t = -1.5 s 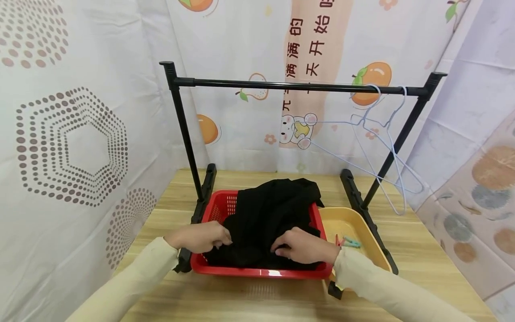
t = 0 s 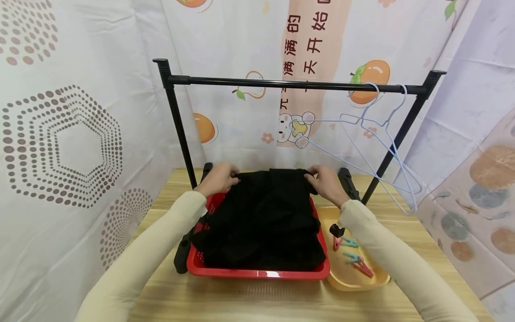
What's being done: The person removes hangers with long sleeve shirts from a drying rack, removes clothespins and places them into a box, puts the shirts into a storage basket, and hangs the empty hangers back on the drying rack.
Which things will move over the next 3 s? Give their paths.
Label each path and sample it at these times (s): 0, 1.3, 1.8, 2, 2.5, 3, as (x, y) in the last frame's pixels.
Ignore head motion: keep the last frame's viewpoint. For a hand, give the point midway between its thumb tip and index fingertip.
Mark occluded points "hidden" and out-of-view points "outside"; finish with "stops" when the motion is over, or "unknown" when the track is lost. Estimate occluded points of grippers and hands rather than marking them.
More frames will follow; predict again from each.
left hand: (238, 180) (217, 238) (249, 191) (251, 199) (224, 211) unknown
right hand: (305, 176) (289, 234) (303, 193) (302, 198) (304, 203) unknown

